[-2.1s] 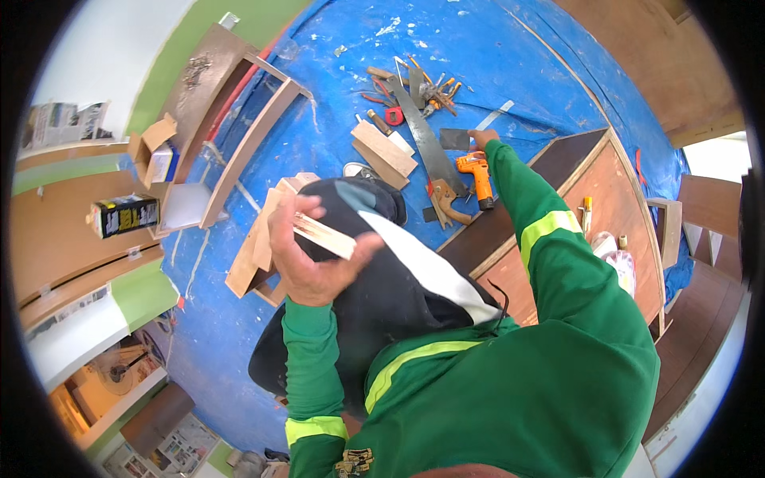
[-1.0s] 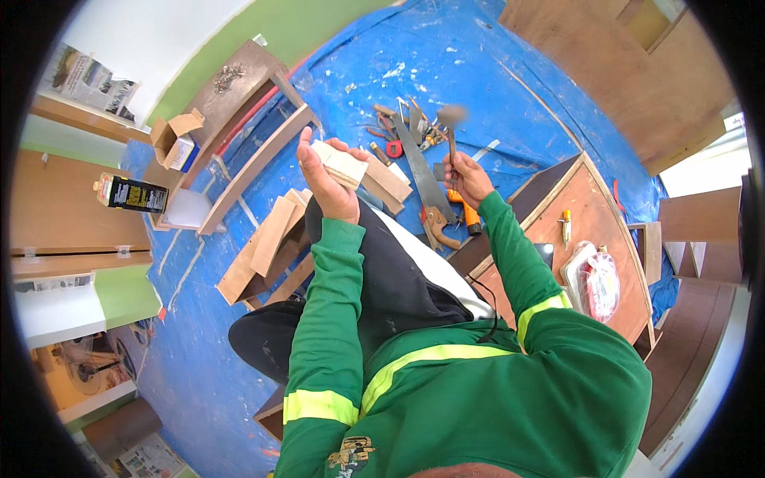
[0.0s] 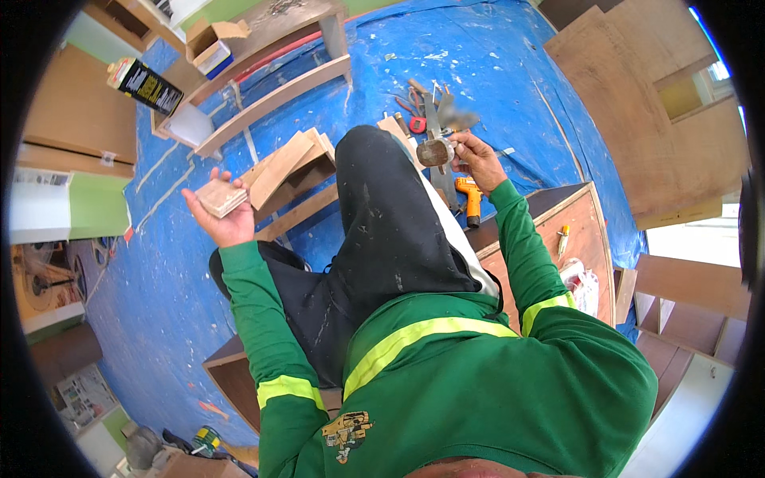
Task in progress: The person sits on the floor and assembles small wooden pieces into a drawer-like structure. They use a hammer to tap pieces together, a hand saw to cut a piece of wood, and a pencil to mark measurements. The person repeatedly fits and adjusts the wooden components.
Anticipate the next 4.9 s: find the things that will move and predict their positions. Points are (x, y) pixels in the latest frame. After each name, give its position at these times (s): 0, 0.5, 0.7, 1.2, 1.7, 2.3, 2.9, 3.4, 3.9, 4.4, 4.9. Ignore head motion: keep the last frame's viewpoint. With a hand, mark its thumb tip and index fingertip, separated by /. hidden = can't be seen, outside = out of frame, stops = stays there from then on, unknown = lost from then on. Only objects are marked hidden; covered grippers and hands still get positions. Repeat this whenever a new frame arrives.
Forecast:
small square plywood block: (221, 197) (221, 194) (223, 192) (241, 185) (365, 153) (352, 162) (340, 166) (340, 165) (341, 172) stops
wooden marking gauge: (436, 152) (420, 144) (425, 147) (427, 154) (408, 163) (398, 169) (388, 166) (388, 164) (392, 174) (396, 184) (390, 178)
left hand: (183, 195)/(217, 171) (183, 192)/(219, 167) (184, 190)/(221, 165) (209, 169)/(234, 154) (394, 154)/(385, 146) (380, 159)/(372, 159) (369, 161)/(361, 161) (366, 161)/(363, 160) (369, 179)/(369, 168) (374, 187)/(375, 175) (371, 178)/(372, 167)
right hand: (457, 146)/(448, 142) (441, 152)/(432, 148) (437, 159)/(428, 155) (436, 150)/(428, 143) (429, 141)/(418, 138) (429, 152)/(419, 150) (410, 167)/(406, 163) (411, 167)/(406, 164) (414, 170)/(410, 163) (423, 170)/(419, 157) (424, 176)/(422, 166)

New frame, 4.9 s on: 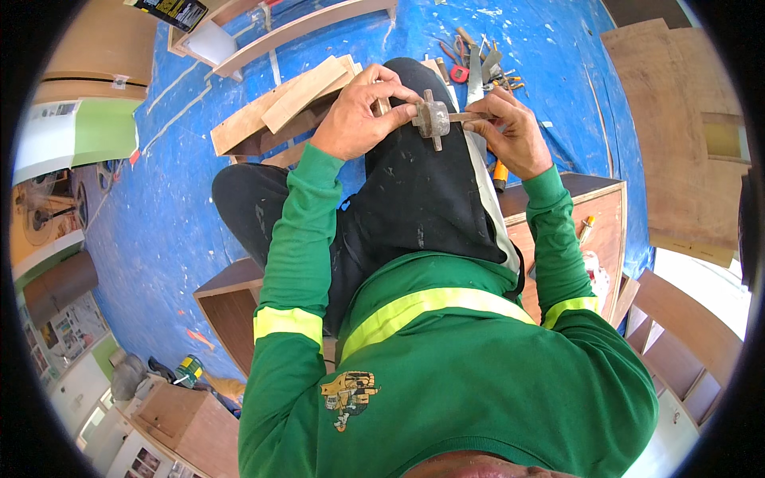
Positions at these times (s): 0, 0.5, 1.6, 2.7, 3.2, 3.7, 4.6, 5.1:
small square plywood block: (381, 103) (386, 101) (366, 103) (373, 102) (374, 100) (371, 101) (359, 104) (354, 118)
wooden marking gauge: (434, 118) (436, 105) (426, 86) (439, 71) (441, 68) (440, 68) (422, 74) (464, 71)
left hand: (412, 114)/(415, 102) (411, 107)/(413, 94) (397, 107)/(396, 96) (406, 103)/(403, 97) (408, 103)/(405, 95) (404, 104)/(402, 97) (391, 103)/(392, 96) (383, 105)/(384, 99)
right hand: (470, 125)/(470, 114) (467, 125)/(468, 113) (448, 117)/(450, 118) (459, 101)/(454, 124) (460, 98)/(454, 122) (460, 98)/(452, 120) (444, 102)/(438, 125) (472, 98)/(456, 103)

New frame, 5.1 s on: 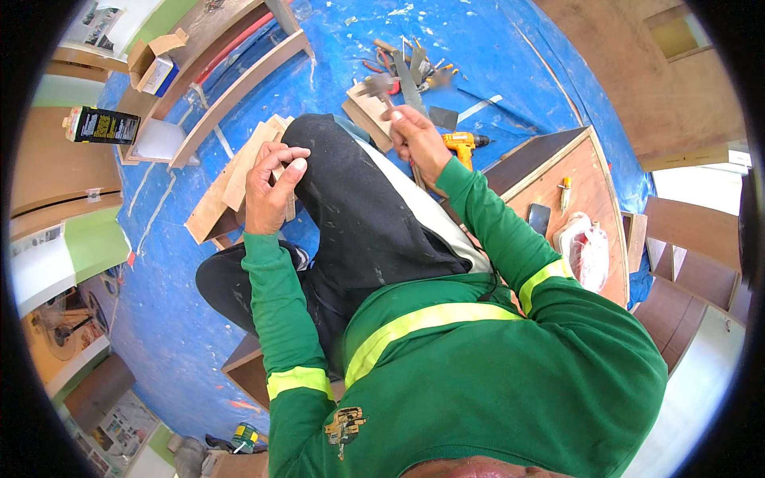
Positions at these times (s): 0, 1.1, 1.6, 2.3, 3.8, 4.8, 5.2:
small square plywood block: (283, 186) (275, 211) (202, 217) (225, 208) (224, 209) (232, 195) (236, 193)
wooden marking gauge: (379, 90) (442, 115) (439, 97) stops
left hand: (303, 165)/(305, 157) (277, 168)/(286, 166) (162, 208)/(178, 185) (200, 198)/(219, 192) (202, 195)/(217, 191) (221, 209)/(223, 202) (226, 208)/(227, 199)
right hand: (394, 115)/(382, 125) (427, 161)/(427, 162) (262, 157)/(257, 123) (232, 222)/(244, 206) (228, 229)/(239, 213) (245, 196)/(258, 180) (252, 196)/(263, 177)

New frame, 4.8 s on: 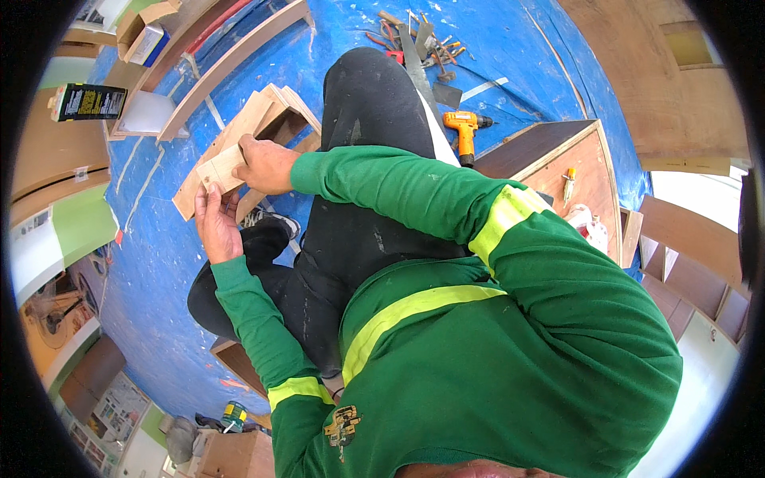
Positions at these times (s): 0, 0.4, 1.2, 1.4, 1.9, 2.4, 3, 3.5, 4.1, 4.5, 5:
small square plywood block: (222, 170) (227, 168) (232, 156) (232, 156) (232, 155) (240, 147) (242, 150) (253, 162) (237, 194) (234, 166) (205, 155)
long rectangular plywood piece: (369, 75) (369, 75) (369, 75) (369, 75) (369, 75) (369, 75) (369, 75) (369, 75) (369, 75) (373, 82) (379, 10)
left hand: (210, 186)/(212, 177) (215, 184)/(216, 175) (219, 175)/(221, 164) (218, 176)/(220, 165) (219, 176)/(221, 164) (226, 172)/(220, 156) (227, 170)/(224, 155) (233, 173)/(232, 156) (214, 188)/(219, 178) (205, 173)/(214, 162) (182, 173)/(192, 150)
right hand: (236, 171)/(250, 153) (243, 171)/(256, 151) (248, 158)/(262, 143) (248, 159)/(262, 144) (247, 159)/(262, 143) (256, 150)/(262, 144) (260, 153)/(263, 143) (255, 159)/(259, 142) (402, 75)/(419, 68) (384, 113)/(402, 98) (410, 47)/(392, 52)

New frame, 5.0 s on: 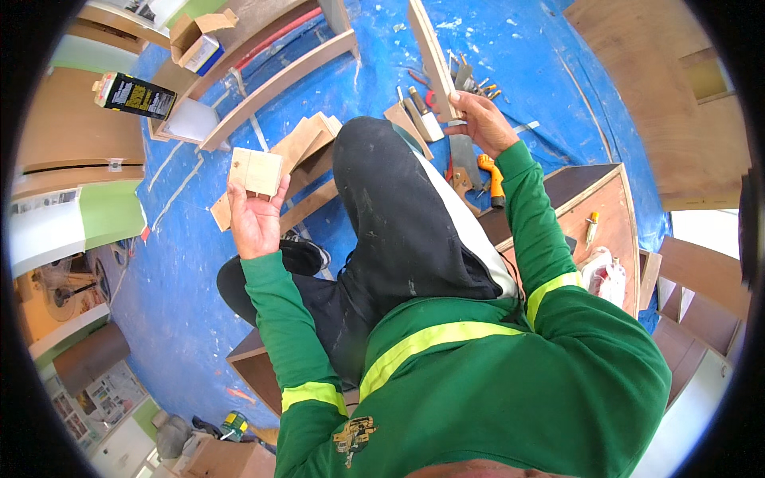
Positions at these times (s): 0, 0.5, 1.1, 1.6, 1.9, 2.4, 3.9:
small square plywood block: (255, 171) (269, 167) (250, 211) (248, 210) (256, 183) hidden (365, 194)
long rectangular plywood piece: (433, 57) (357, 105) (231, 182) (239, 185) (246, 187) (228, 216) (353, 247)
left hand: (231, 184)/(242, 163) (250, 177)/(254, 163) (238, 184)/(269, 151) (264, 174)/(270, 149) (260, 166)/(242, 159) (190, 235)/(214, 168) (328, 203)/(326, 183)
right hand: (456, 93)/(438, 96) (416, 76)/(364, 99) (298, 194)/(301, 146) (284, 168)/(288, 160) (302, 196)/(302, 163) (302, 224)/(279, 183) (402, 203)/(347, 175)

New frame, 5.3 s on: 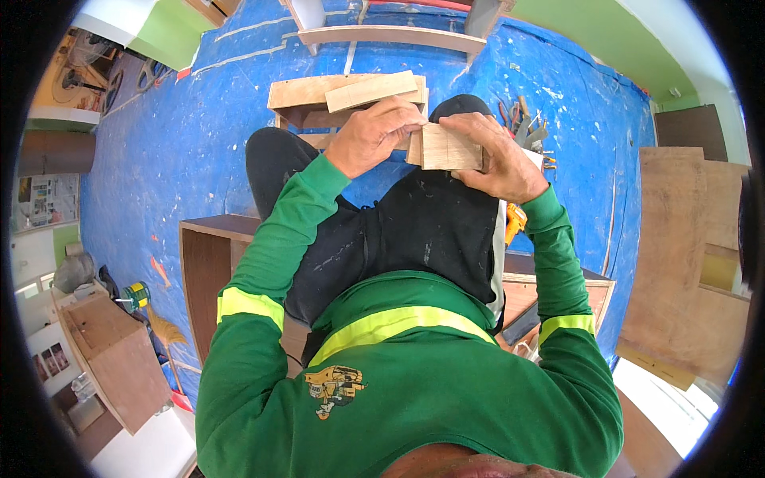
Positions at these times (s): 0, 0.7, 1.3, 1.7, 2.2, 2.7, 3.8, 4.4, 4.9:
small square plywood block: (449, 147) (449, 144) (439, 152) (442, 155) (445, 152) (445, 150) (413, 144) stops
left hand: (407, 131)/(422, 119) (424, 110)/(421, 113) (413, 145)/(422, 127) (413, 149)/(430, 143) (417, 145)/(433, 141) (417, 143)/(432, 137) (396, 137)/(403, 135) stops
right hand: (465, 173)/(444, 121) (467, 171)/(446, 117) (450, 183)/(447, 123) (453, 184)/(442, 122) (452, 184)/(442, 120) (452, 181)/(445, 117) (474, 174)/(501, 100) (431, 167)/(438, 117) (431, 167)/(438, 121)

